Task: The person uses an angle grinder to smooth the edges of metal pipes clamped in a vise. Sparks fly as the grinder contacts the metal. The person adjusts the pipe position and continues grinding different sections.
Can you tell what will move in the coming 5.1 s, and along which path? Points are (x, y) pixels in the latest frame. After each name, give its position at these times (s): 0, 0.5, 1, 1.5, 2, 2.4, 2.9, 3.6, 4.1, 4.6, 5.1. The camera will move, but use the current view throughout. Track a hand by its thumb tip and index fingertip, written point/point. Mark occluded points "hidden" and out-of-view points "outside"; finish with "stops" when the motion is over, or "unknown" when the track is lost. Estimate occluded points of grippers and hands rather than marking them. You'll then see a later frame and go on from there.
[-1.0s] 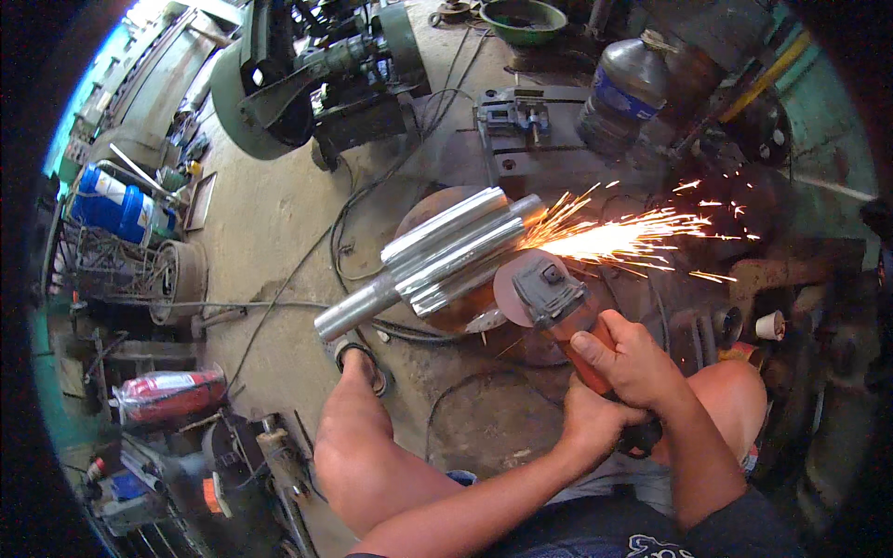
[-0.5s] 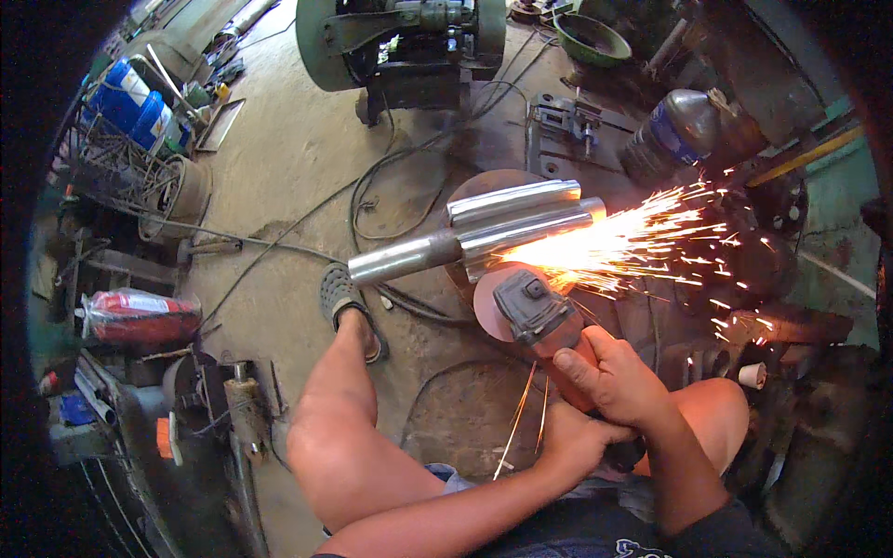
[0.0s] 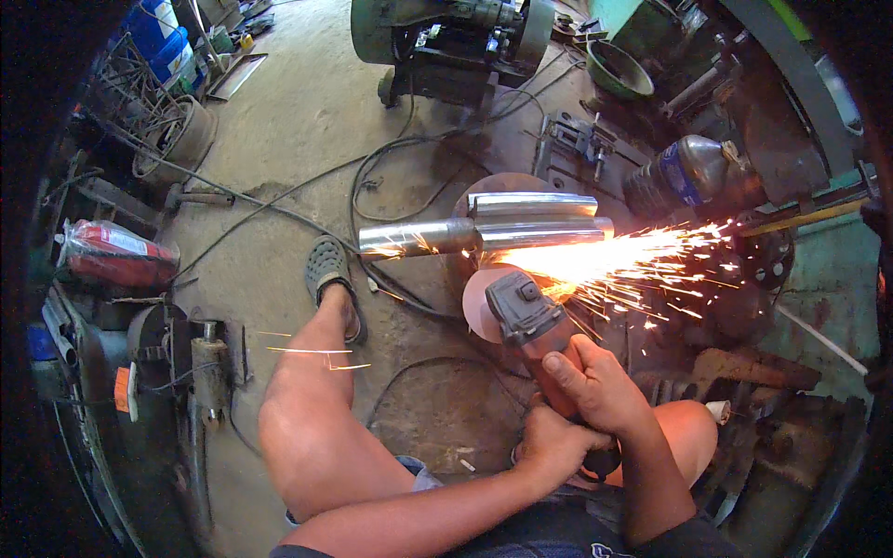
orange and gray angle grinder: (543, 342) (565, 336) (521, 349) (570, 346) (599, 341) (612, 337) (604, 337) (550, 346) (534, 348) (586, 345) (600, 341)
left hand: (607, 438)/(591, 420) (622, 436)/(605, 413) (583, 447)/(569, 418) (611, 446)/(591, 403) (623, 432)/(610, 396) (638, 431)/(625, 396) (636, 430)/(623, 402) (604, 433)/(588, 407) (591, 437)/(567, 397) (616, 426)/(601, 387) (615, 426)/(597, 388)
right hand: (545, 358)/(565, 368) (568, 350)/(579, 365) (516, 363)/(543, 368) (577, 360)/(587, 367) (609, 346)/(608, 356) (616, 343)/(615, 356) (610, 345)/(609, 359) (546, 361)/(559, 358) (532, 366)/(552, 362) (582, 357)/(595, 365) (610, 350)/(608, 358)

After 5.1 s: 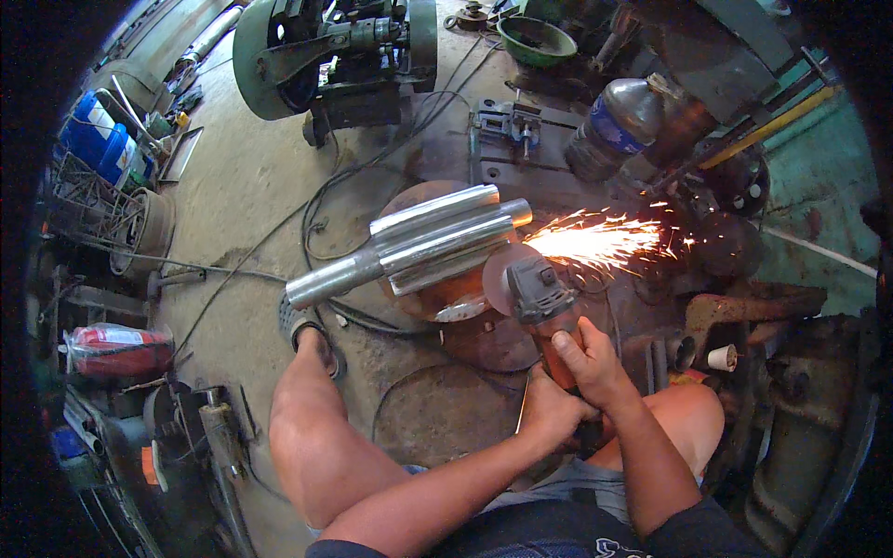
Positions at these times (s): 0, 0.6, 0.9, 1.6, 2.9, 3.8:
orange and gray angle grinder: (553, 325) (506, 344) (484, 348) (483, 350) (461, 353) (504, 331)
left hand: (594, 407)/(568, 371) (577, 409)/(548, 375) (564, 416)/(533, 382) (562, 417)/(533, 383) (540, 415)/(511, 384) (567, 410)/(547, 382)
right hand: (554, 335)/(564, 341) (495, 362)/(525, 355) (468, 370)/(497, 361) (471, 371)/(502, 359) (462, 374)/(497, 361) (507, 351)/(534, 350)

